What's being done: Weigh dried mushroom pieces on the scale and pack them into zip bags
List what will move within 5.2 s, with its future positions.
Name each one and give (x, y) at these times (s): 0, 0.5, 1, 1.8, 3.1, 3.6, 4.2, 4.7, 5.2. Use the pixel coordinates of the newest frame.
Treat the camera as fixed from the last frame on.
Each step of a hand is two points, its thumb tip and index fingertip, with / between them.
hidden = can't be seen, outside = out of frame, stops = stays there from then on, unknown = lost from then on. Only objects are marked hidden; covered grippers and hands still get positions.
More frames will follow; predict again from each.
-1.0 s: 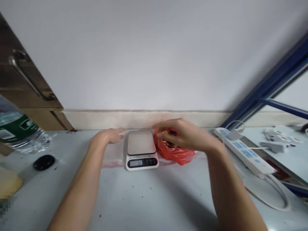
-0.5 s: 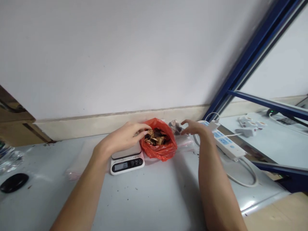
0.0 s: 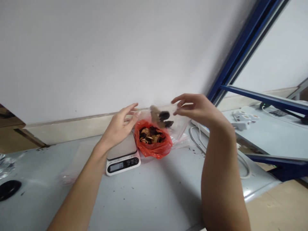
clear zip bag: (168, 121) (133, 124) (125, 131) (126, 133) (148, 120) (147, 105) (84, 138) (92, 158) (88, 161)
left hand: (142, 113)/(140, 106) (127, 112)/(118, 113) (121, 121)/(118, 119) (126, 132)/(124, 140) (143, 107)/(138, 107) (145, 93)/(142, 95) (63, 132)/(69, 130) (87, 155)/(99, 147) unknown
right hand: (174, 113)/(170, 106) (145, 123)/(153, 126) (135, 128)/(141, 130) (135, 129)/(141, 130) (168, 125)/(168, 130) (154, 123)/(151, 120) (90, 145)/(83, 145) (82, 181)/(84, 177) (113, 155)/(109, 152)

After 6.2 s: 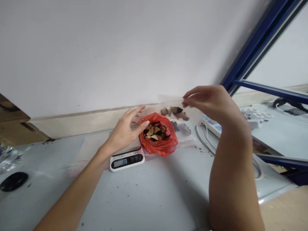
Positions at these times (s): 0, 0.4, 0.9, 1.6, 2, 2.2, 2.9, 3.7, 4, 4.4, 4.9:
clear zip bag: (178, 112) (138, 118) (127, 134) (128, 125) (140, 115) (145, 118) (157, 103) (89, 122) (84, 153) (90, 157) (88, 155)
left hand: (149, 122)/(147, 110) (127, 108)/(121, 108) (137, 135)/(135, 138) (127, 121)/(130, 124) (126, 109)/(124, 104) (133, 110)/(126, 103) (158, 88)/(156, 87) (79, 134)/(79, 136) (65, 144)/(65, 146) (100, 150)/(106, 139) (105, 147)/(110, 132)
right hand: (182, 102)/(181, 102) (151, 118)/(159, 123) (130, 133)/(142, 133) (141, 120)/(136, 122) (146, 124)/(141, 103) (161, 129)/(159, 132) (164, 124)/(161, 114) (113, 117)/(111, 119) (88, 159)/(85, 164) unknown

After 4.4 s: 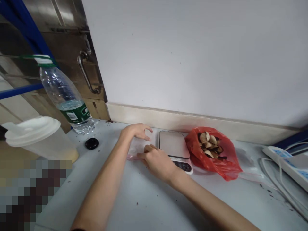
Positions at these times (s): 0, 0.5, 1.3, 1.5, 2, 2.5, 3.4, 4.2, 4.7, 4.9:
clear zip bag: (142, 144) (155, 144) stops
clear zip bag: (248, 163) (248, 163) (248, 163) (248, 163) (248, 163) (226, 136) (191, 139) (192, 139) (185, 133) (174, 146)
red plastic bag of dried mushrooms: (213, 151) (213, 151) (216, 146) (218, 142) (218, 147) stops
left hand: (150, 141)/(152, 133) (157, 140)/(159, 128) (195, 147)/(197, 154) (200, 144)/(201, 149) (228, 156)/(221, 151) (225, 123)/(213, 114) (210, 143)/(202, 150) (209, 129)/(208, 135) (183, 119)/(174, 109) (183, 135)/(181, 126)

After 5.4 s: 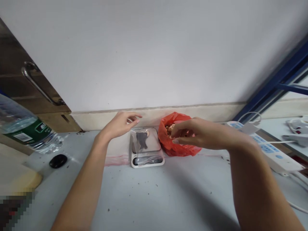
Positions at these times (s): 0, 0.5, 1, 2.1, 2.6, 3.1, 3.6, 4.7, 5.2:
clear zip bag: (146, 146) (146, 146) (149, 147) (174, 106) (191, 114) (192, 103) (172, 102) (115, 134) (111, 149)
left hand: (139, 120)/(143, 120) (155, 136)/(151, 140) (146, 159)/(149, 151) (156, 109)/(151, 108) (167, 122)/(167, 120) (169, 124)/(165, 114) (157, 106)/(151, 108) (92, 140)/(98, 126) (113, 133)/(117, 131)
right hand: (173, 141)/(175, 145) (178, 141)/(182, 145) (182, 137)/(184, 141) (194, 102)/(198, 105) (205, 93)/(206, 98) (208, 85)/(209, 90) (195, 95)/(197, 94) (117, 133)/(116, 139) (126, 150)/(123, 157)

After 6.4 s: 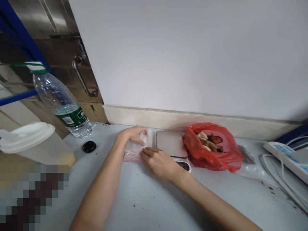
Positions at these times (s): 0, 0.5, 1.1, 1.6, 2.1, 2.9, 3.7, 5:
clear zip bag: (139, 144) (148, 147) stops
clear zip bag: (250, 162) (250, 162) (250, 162) (291, 136) (213, 125) (191, 139) (195, 138) (207, 121)
left hand: (144, 146)/(146, 136) (146, 156)/(150, 134) (226, 149)/(221, 147) (235, 133)/(224, 119) (200, 111)/(187, 108) (192, 140)/(188, 145) (184, 140)/(186, 146) (184, 114)/(178, 109)
right hand: (145, 161)/(143, 161) (161, 168)/(155, 169) (249, 149)/(247, 144) (291, 129)/(277, 115) (223, 132)/(223, 132) (190, 136)/(196, 138) (193, 142)/(202, 146) (220, 130)/(211, 119)

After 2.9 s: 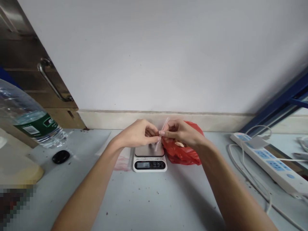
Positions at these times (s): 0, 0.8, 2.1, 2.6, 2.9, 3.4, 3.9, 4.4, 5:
clear zip bag: (155, 139) (157, 138) (171, 121) (191, 112) (204, 100) (135, 114) (109, 149) (113, 151) (112, 152)
left hand: (160, 140)/(158, 145) (153, 141)/(156, 147) (156, 116)/(153, 110) (187, 99)/(187, 99) (193, 85)/(189, 86) (114, 120)/(114, 125) (110, 137)/(115, 136) (123, 148)/(127, 138) (126, 146)/(129, 136)
right hand: (155, 137)/(165, 138) (158, 142)/(169, 145) (187, 128)/(180, 119) (201, 127)/(203, 130) (197, 126)/(193, 120) (152, 114)/(148, 113) (112, 164)/(110, 165) (117, 173)/(113, 172) (142, 158)/(134, 159)

